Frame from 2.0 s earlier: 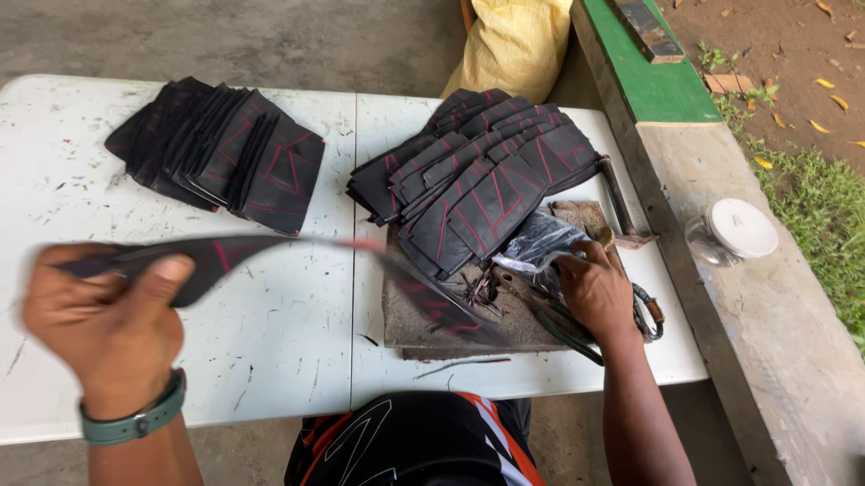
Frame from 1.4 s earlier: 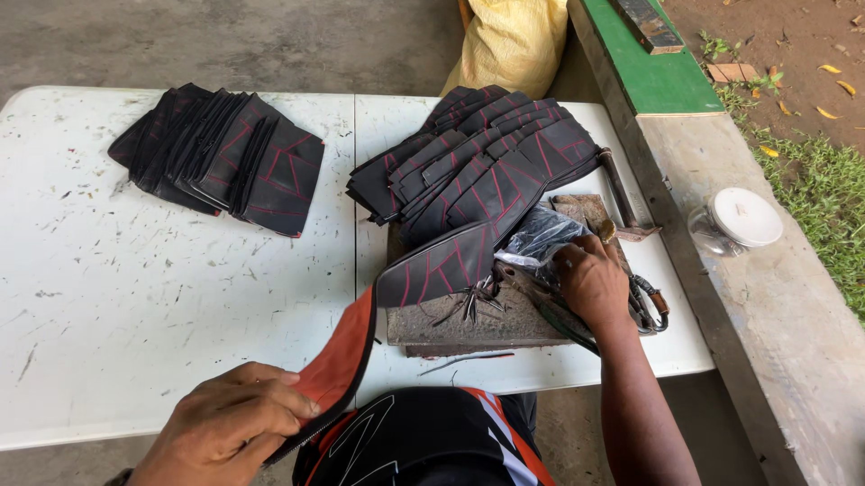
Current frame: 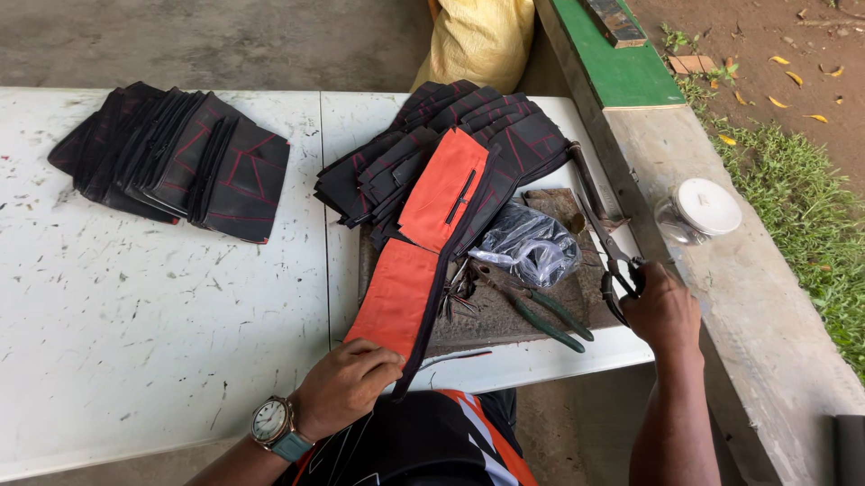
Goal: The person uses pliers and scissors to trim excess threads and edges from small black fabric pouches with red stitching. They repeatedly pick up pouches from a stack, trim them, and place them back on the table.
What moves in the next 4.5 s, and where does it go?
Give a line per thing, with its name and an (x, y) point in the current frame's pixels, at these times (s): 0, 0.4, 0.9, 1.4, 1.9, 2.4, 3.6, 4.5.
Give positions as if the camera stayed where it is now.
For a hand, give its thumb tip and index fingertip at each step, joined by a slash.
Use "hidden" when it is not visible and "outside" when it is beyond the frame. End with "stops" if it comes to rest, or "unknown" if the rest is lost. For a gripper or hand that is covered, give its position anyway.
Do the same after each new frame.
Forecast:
black pouch with red lines and orange lining: (422, 250) (435, 226) (438, 237) (444, 238) (441, 239) (414, 265) (397, 304) (408, 323)
large black-handled scissors: (612, 252) (560, 302) (519, 373) (508, 361) (637, 288) (612, 298) (614, 306) (614, 306)
left hand: (389, 377)/(396, 375) (398, 327)/(395, 327) (408, 316)/(400, 324) (414, 320)/(405, 327) (391, 332)/(382, 339) (375, 382)/(385, 366) (390, 264)/(389, 265) (440, 268)/(440, 265)
right hand: (630, 296)/(638, 275) (563, 315)/(582, 304) (532, 391)/(537, 362) (526, 386)/(532, 356) (629, 312)/(652, 306) (618, 320)/(637, 297) (535, 273)/(534, 262) (472, 261)/(460, 250)

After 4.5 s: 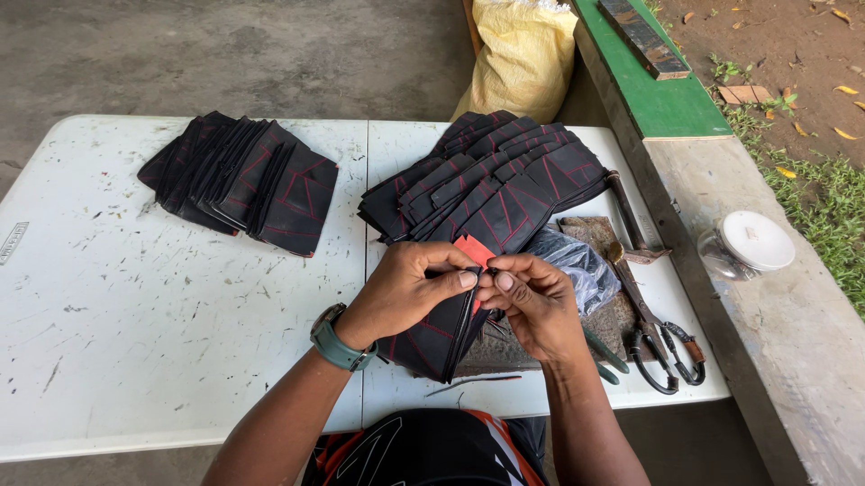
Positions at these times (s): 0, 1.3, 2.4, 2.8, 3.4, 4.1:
black pouch with red lines and orange lining: (443, 331) (446, 331) (334, 308) (303, 306) (451, 405) (464, 386)
small metal zipper slider: (485, 278) (489, 270) (224, 187) hidden hidden (487, 289)
left hand: (475, 279)/(476, 277) (483, 276)/(482, 279) (191, 178)/(193, 186) (143, 162)/(157, 177) (441, 263)/(443, 268) (476, 288)/(476, 292)
right hand: (506, 275)/(495, 264) (503, 271)/(495, 260) (499, 328)/(483, 282) (490, 324)/(486, 315) (520, 291)/(515, 278) (501, 305)/(489, 262)

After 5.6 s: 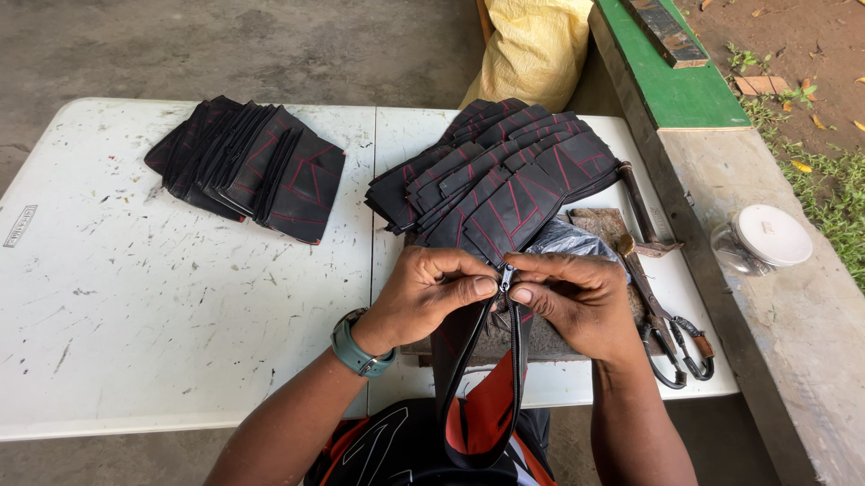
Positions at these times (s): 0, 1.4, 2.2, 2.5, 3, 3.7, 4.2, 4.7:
black pouch with red lines and orange lining: (476, 382) (456, 289) (472, 314) (475, 316) (472, 317) (469, 316) (440, 322) (445, 353)
small metal zipper slider: (506, 279) (491, 309) (498, 275) (502, 275) (498, 280) hidden hidden hidden
left hand: (488, 286)/(496, 284) (437, 194)/(437, 207) (472, 238)/(474, 250) (476, 239)/(477, 250) (475, 238)/(477, 249) (466, 229)/(468, 237) (451, 253)/(459, 243) (470, 281)/(477, 274)
right hand: (518, 296)/(516, 260) (502, 302)/(531, 272) (512, 267)/(543, 246) (518, 268)/(550, 247) (514, 275)/(546, 254) (511, 301)/(529, 290) (476, 425)/(464, 413) (489, 316)/(492, 314)

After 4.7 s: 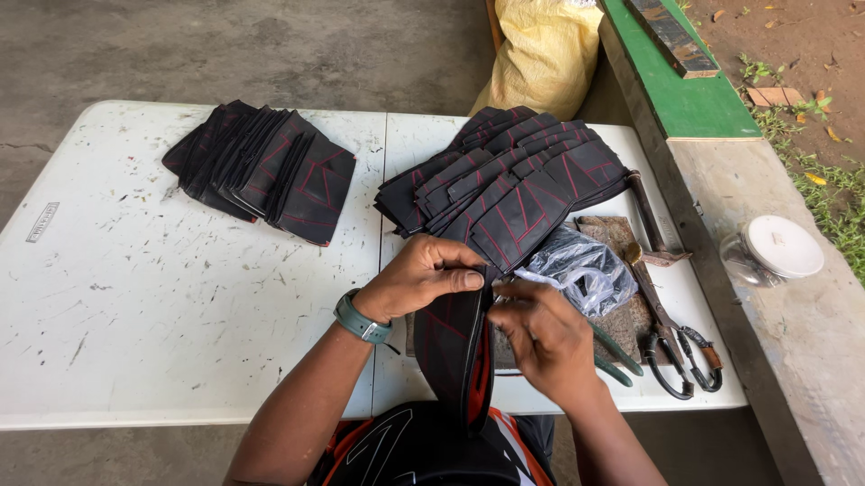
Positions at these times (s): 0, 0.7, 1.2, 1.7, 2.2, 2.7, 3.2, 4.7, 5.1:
black pouch with red lines and orange lining: (454, 348) (486, 339) (484, 340) (486, 340) (474, 329) (423, 293) (484, 369) (480, 352) (479, 355)
small metal zipper slider: hidden (510, 262) (509, 259) (508, 265) (477, 248) (480, 258) (483, 267) (500, 271) (499, 273)
left hand: (479, 278)/(486, 272) (497, 268)/(498, 264) (498, 269)/(496, 267) (500, 265)/(497, 267) (471, 247)/(472, 250) (359, 177)/(366, 177) (471, 258)/(475, 261) (489, 267)/(497, 263) (486, 269)/(496, 266)
right hand: (497, 312)/(501, 309) (521, 266)/(543, 252) (517, 269)/(541, 255) (516, 277)/(539, 258) (534, 364)/(520, 306) (566, 323)/(567, 308) (532, 286)/(527, 272) (514, 281)/(512, 242) (515, 282)/(512, 245)

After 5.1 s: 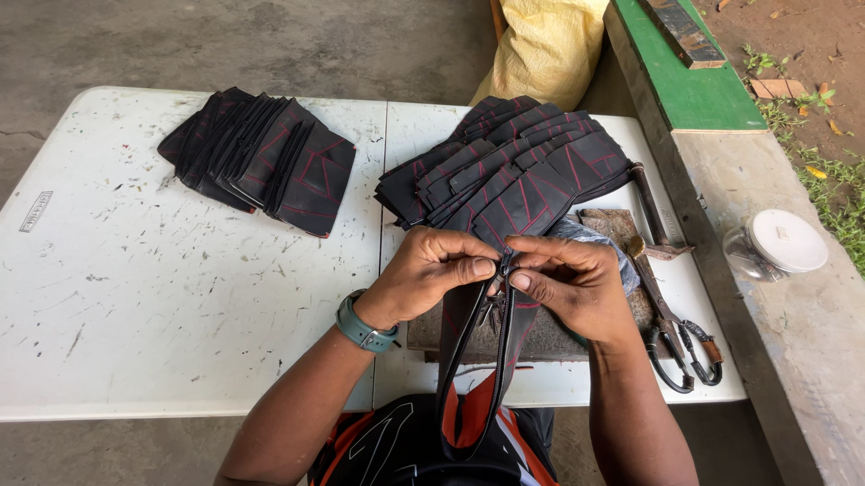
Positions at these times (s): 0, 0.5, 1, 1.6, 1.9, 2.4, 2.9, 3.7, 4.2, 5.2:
black pouch with red lines and orange lining: (480, 354) (479, 360) (475, 363) (476, 316) (479, 315) (480, 323) (485, 337) (485, 338) (480, 332) (472, 301)
left hand: (488, 267)/(498, 264) (496, 269)/(504, 269) (493, 272)/(498, 275) (468, 220)/(468, 230) (465, 226)/(469, 234) (476, 233)/(478, 247) (485, 269)/(487, 270) (489, 253)/(495, 263) (477, 232)/(475, 254) (459, 208)/(463, 222)
right hand: (517, 280)/(515, 243) (519, 281)/(517, 249) (515, 305)/(530, 296) (508, 292)/(528, 279) (499, 288)/(492, 242) (487, 271)/(492, 261) (510, 286)/(517, 256) (491, 286)/(491, 277) (495, 304)/(501, 298) (517, 281)/(534, 249)

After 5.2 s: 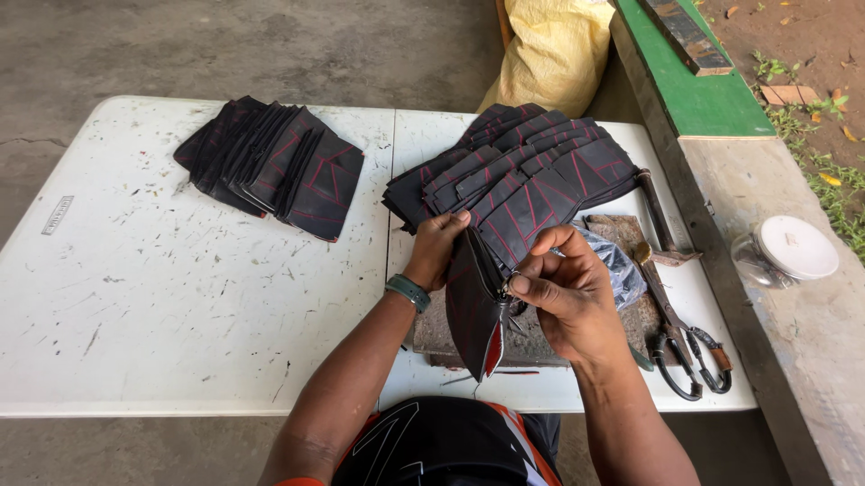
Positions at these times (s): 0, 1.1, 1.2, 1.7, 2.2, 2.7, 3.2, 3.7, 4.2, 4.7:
black pouch with red lines and orange lining: (477, 304) (443, 317) (427, 326) (414, 384) (411, 375) (406, 387) (403, 393) (404, 390) (406, 379) (436, 338)
large black-handled scissors: (674, 329) (674, 329) (674, 329) (683, 339) (595, 398) (537, 382) (543, 383) (538, 385) (629, 341) (661, 315)
left hand: (465, 213)/(468, 228) (461, 215)/(456, 230) (460, 227)/(453, 240) (457, 343)/(474, 316) (456, 339)/(476, 286) (464, 352)/(491, 299) (467, 366)/(497, 315) (468, 363)/(495, 313) (462, 343)/(487, 292) (461, 294)/(472, 243)
right hand: (520, 283)/(536, 251) (487, 332)/(491, 317) (525, 338)/(532, 310) (689, 379)/(714, 353) (598, 434)/(603, 414) (543, 417)/(549, 374) (532, 412)/(558, 407) (529, 407)/(547, 410) (614, 360)/(621, 358) (667, 341)/(698, 310)

